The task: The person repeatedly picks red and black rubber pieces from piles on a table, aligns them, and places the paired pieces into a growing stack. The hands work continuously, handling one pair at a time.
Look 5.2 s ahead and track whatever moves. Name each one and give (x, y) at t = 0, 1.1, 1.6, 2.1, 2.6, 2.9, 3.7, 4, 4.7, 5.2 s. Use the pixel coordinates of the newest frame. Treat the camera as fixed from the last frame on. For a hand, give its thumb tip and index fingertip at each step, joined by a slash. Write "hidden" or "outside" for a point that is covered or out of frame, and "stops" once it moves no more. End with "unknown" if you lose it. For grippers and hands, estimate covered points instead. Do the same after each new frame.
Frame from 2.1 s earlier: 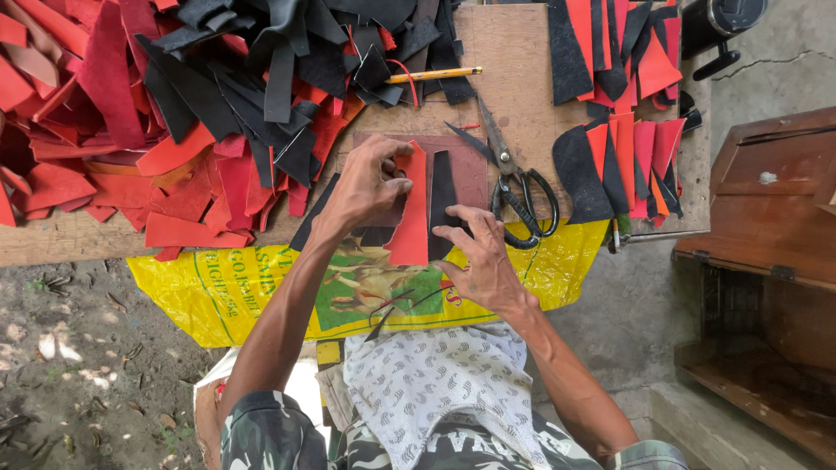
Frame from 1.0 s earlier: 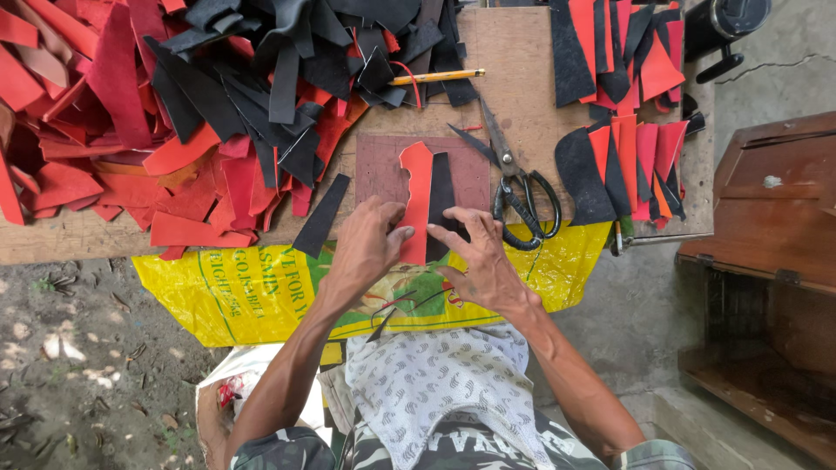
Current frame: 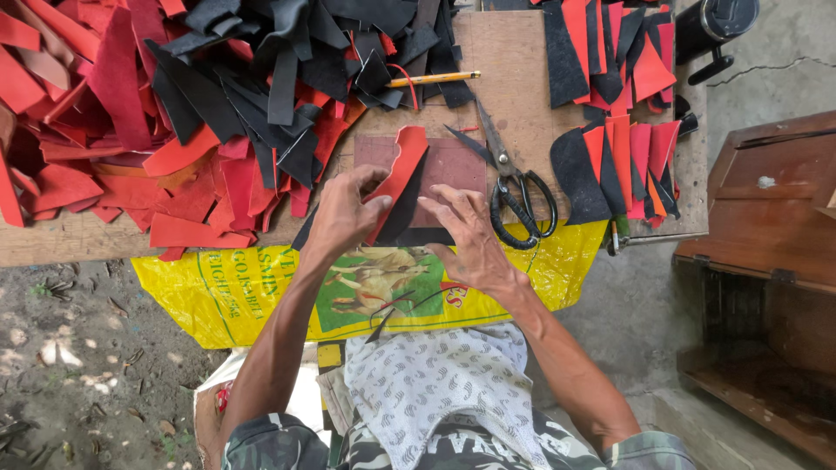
orange-red rubber piece with jagged edge: (398, 180) (363, 172) (361, 175) (384, 184) (429, 208) (433, 212) (421, 212) (421, 211) (412, 179) (400, 178)
tapered black rubber strip: (404, 202) (417, 235) (419, 235) (417, 236) (416, 236) (413, 238) (410, 240) (411, 240) (411, 241) (435, 181)
left hand: (388, 198)/(385, 170) (356, 190)/(351, 164) (353, 195)/(349, 171) (369, 195)/(378, 176) (395, 196)/(420, 191) (402, 204)/(423, 200) (376, 186)/(396, 173) (370, 183)/(391, 166) (365, 176)/(381, 170) (366, 200)/(370, 180)
right hand: (433, 249)/(425, 204) (472, 243)/(463, 209) (469, 243)/(464, 204) (468, 247)/(464, 214) (449, 266)/(435, 240) (449, 264)/(434, 241) (447, 262)/(434, 241) (448, 259)/(435, 243) (443, 257)/(436, 242) (465, 201)/(457, 185)

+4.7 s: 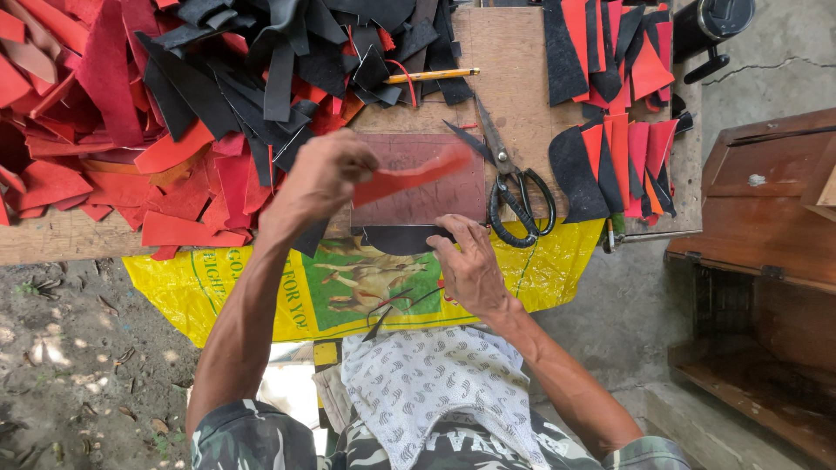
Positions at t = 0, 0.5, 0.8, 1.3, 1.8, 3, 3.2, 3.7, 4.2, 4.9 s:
orange-red rubber piece with jagged edge: (409, 176) (396, 176) (405, 185) (404, 181) (398, 203) (408, 198) (409, 198) (409, 199) (407, 199) (436, 163)
tapered black rubber strip: (408, 239) (433, 178) (439, 178) (426, 167) (445, 206) (434, 203) (434, 204) (433, 200) (429, 203) (445, 207)
left hand: (361, 174)/(378, 168) (362, 198)/(367, 178) (394, 229)/(396, 203) (396, 227)/(398, 199) (392, 248)/(391, 213) (391, 244)/(399, 211) (392, 243)/(401, 210) (391, 243)/(399, 212) (398, 243)/(403, 208) (429, 229)/(428, 202)
right hand: (440, 255)/(433, 240) (462, 199)/(454, 183) (430, 199)/(454, 149) (428, 191)/(447, 141) (467, 216)/(456, 199) (432, 267)/(432, 215) (433, 267)/(431, 206) (428, 263)/(426, 199) (427, 225)/(441, 180) (461, 215)/(452, 195)

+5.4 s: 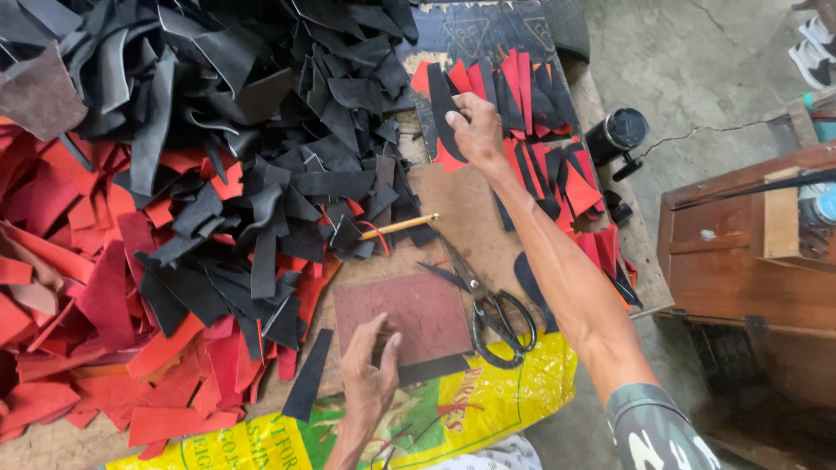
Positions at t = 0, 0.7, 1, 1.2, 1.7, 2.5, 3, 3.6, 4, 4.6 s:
orange-red rubber piece with jagged edge: (428, 98) (424, 89) (399, 110) stops
tapered black rubber strip: (444, 111) (435, 89) (417, 102) stops
wide black rubber piece: (355, 94) (355, 94) (355, 94) (347, 87) (369, 197) (394, 329) (394, 326) (392, 329) (389, 327) (387, 325)
long brown rubber piece: hidden hidden hidden hidden hidden hidden hidden hidden outside (158, 308)
long dark red rubber piece: (107, 298) (107, 298) (107, 298) (107, 298) (107, 298) (107, 298) (65, 270) (36, 356) stops
left hand: (395, 339)/(385, 316) (390, 332)/(379, 308) (389, 330)/(378, 307) (387, 329)/(378, 307) (352, 312)/(345, 289) (304, 336)/(274, 320) (161, 293)/(89, 277) (38, 274)/outside outside (180, 321)/(93, 307)
right hand: (450, 112)/(451, 100) (437, 95)/(445, 78) (387, 100)/(387, 87) (355, 101)/(344, 68) (369, 191)/(364, 174) (407, 358)/(403, 342) (409, 355)/(402, 340) (406, 357)/(399, 342) stops

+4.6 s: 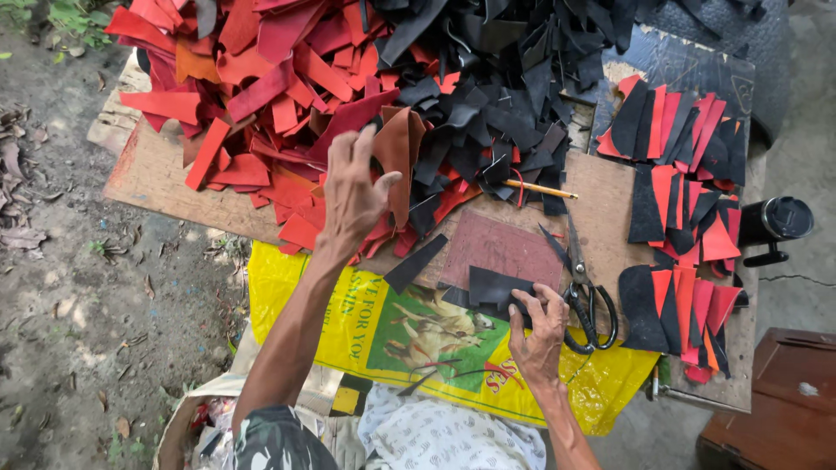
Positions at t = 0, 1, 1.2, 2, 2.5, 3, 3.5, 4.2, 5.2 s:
wide black rubber piece: (498, 290) (499, 294) (501, 293) (497, 294) (497, 294) (499, 294) (498, 294) (503, 291) (513, 378)
crimson rubber strip: hidden hidden hidden hidden hidden hidden (298, 55) (372, 161) (502, 273)
brown triangular rubber piece: hidden hidden hidden (314, 96) (385, 187) hidden hidden hidden hidden
left hand: (396, 177)/(370, 129) outside outside (288, 77)/(294, 90) (378, 152)/(386, 144) (266, 20)/(260, 23) (297, 60)/(287, 59) (355, 199)/(348, 203) (482, 301)/(496, 280)
right hand: (514, 310)/(517, 293) (515, 312)/(519, 296) (516, 313)/(520, 296) (516, 316)/(519, 299) (516, 316)/(519, 299) (516, 320)/(519, 302) (517, 318)/(520, 300) (516, 312)/(520, 294) (528, 385)/(527, 373)

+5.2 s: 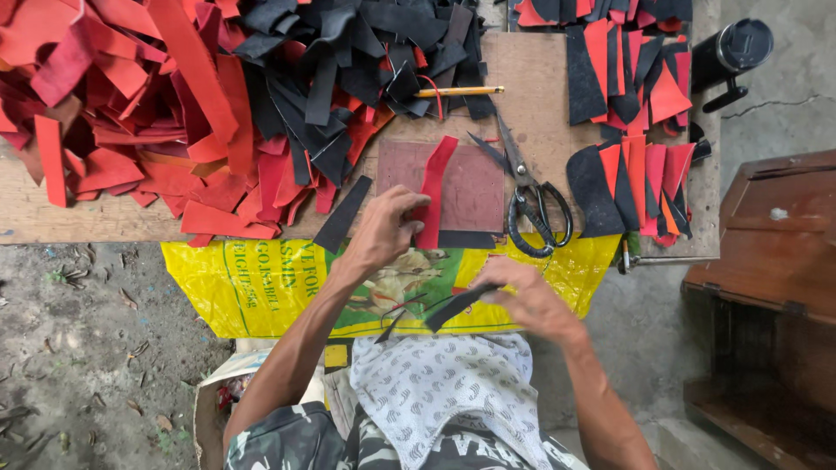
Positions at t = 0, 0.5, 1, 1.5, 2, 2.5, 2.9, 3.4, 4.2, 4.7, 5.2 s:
wide black rubber piece: (457, 307) (439, 291) (420, 275) (452, 217) (454, 204) (456, 190) stops
crimson rubber strip: (432, 192) (424, 184) (430, 179) (386, 156) (419, 215) (419, 196) (433, 202) (408, 193) (425, 232) (440, 200) (381, 189)
left hand: (419, 229)/(428, 202) (418, 215)/(424, 181) (431, 180)/(426, 136) (382, 156)/(362, 134) (419, 229)/(406, 197) (417, 231)/(428, 244) (433, 244)/(441, 257) (425, 226)/(411, 183) (409, 178)/(406, 168) (428, 235)/(432, 210) (349, 175)/(367, 156)
right hand: (484, 300)/(481, 289) (450, 281)/(444, 273) (452, 284)/(447, 276) (471, 236)/(475, 215) (433, 161)/(422, 162) (423, 133)/(419, 146) (431, 148)/(426, 161) (475, 218)/(470, 210) (445, 281)/(445, 289) (448, 254)/(444, 254) (454, 263)/(450, 256)

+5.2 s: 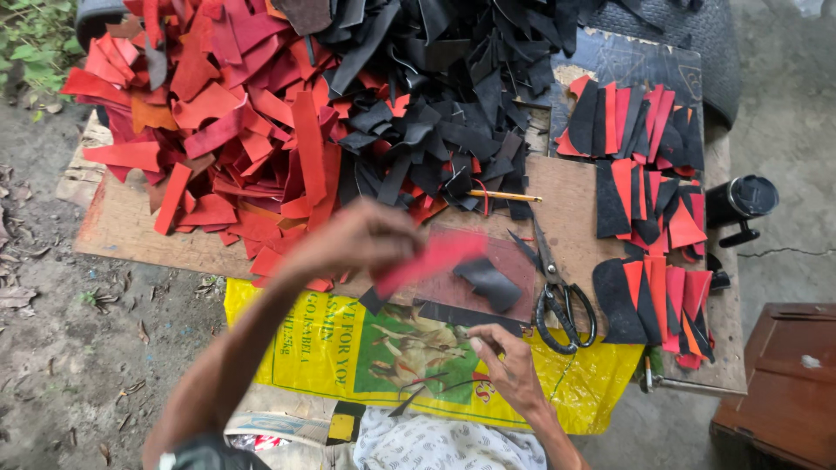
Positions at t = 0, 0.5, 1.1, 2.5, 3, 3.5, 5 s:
long dark red rubber piece: hidden hidden hidden (360, 186) (350, 173) (324, 161) hidden
long orange-red rubber strip: (310, 146) (310, 146) (314, 141) (302, 148) (290, 142) (290, 142) hidden
right hand: (474, 342)/(471, 335) (455, 356)/(452, 349) (449, 354)/(447, 346) (406, 237)/(410, 216) (383, 190)/(385, 165) (338, 199)/(359, 134) (435, 203)/(443, 186)

